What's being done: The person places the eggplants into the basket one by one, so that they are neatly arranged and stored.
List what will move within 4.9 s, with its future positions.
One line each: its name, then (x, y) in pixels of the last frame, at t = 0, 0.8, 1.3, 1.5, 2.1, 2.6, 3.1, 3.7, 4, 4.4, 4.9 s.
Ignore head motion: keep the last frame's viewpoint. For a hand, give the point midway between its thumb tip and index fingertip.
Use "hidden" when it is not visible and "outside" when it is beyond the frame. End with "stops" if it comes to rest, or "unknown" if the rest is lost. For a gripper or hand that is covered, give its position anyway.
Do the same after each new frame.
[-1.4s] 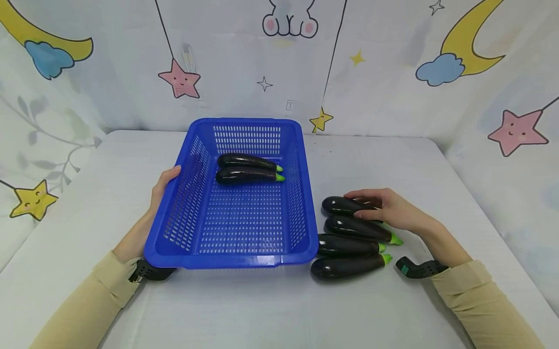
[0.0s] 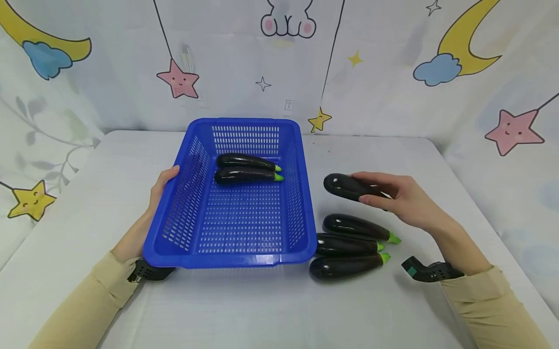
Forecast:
dark purple eggplant: (355, 189) (314, 188) (294, 183) (287, 181) (270, 180) (263, 179) (253, 177) (240, 164) (229, 164) (226, 170) (227, 181)
right hand: (361, 189) (318, 187) (297, 183) (290, 181) (273, 181) (265, 179) (259, 175) (240, 161) (227, 161) (223, 167) (222, 181)

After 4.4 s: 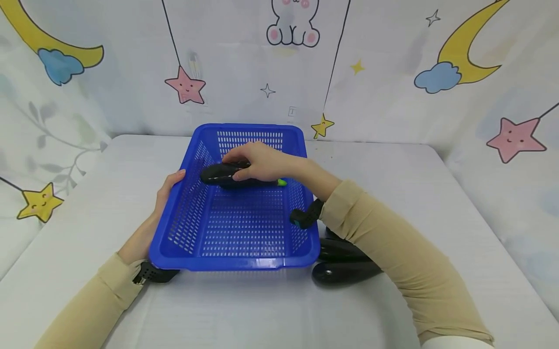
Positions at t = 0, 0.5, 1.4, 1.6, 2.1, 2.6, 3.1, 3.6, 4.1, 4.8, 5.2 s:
dark purple eggplant: (231, 174) (232, 184) (239, 189) (241, 189) (240, 190) (240, 188) (241, 186) (242, 188) (242, 190) stops
right hand: (228, 171) (226, 184) (235, 189) (236, 189) (238, 188) (241, 185) (246, 181) (245, 182) (243, 183) (240, 182) (249, 175)

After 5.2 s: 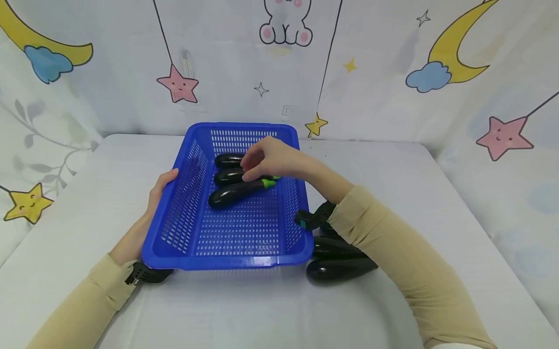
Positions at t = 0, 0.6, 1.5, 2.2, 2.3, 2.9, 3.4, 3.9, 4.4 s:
right hand: (243, 174) (263, 175) (314, 180) (336, 204) (337, 207) (345, 214) (346, 217) (345, 222) (347, 225)

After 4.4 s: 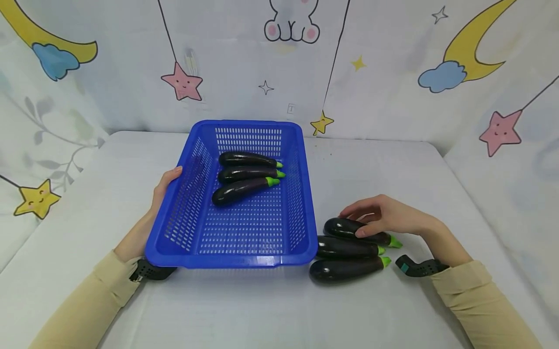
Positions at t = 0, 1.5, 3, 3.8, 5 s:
dark purple eggplant: (359, 232) (359, 229) (360, 223) (360, 221) (358, 211)
right hand: (352, 226) (353, 225) (354, 217) (354, 215) (356, 206)

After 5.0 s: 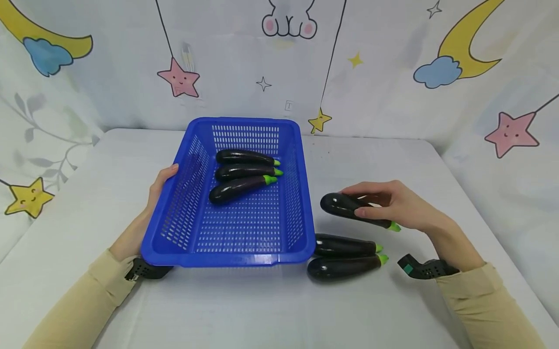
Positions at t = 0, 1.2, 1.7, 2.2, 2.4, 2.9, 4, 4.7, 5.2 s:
dark purple eggplant: (356, 209) (333, 207) (317, 198) (298, 190) (292, 188) (277, 183) (249, 174) (233, 171) (228, 179)
right hand: (354, 204) (330, 202) (313, 194) (294, 188) (287, 187) (273, 182) (246, 173) (225, 168) (218, 178)

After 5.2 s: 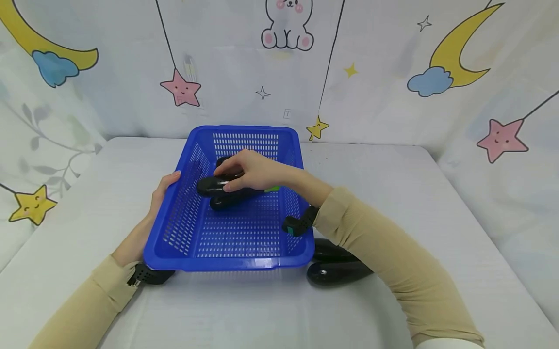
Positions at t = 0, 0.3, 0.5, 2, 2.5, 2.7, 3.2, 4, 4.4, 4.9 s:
dark purple eggplant: (229, 185) (230, 196) (231, 199) (238, 205) stops
right hand: (219, 184) (217, 194) (218, 198) (229, 202) (230, 199) (229, 199) (225, 193) (266, 185) (300, 207) (328, 222)

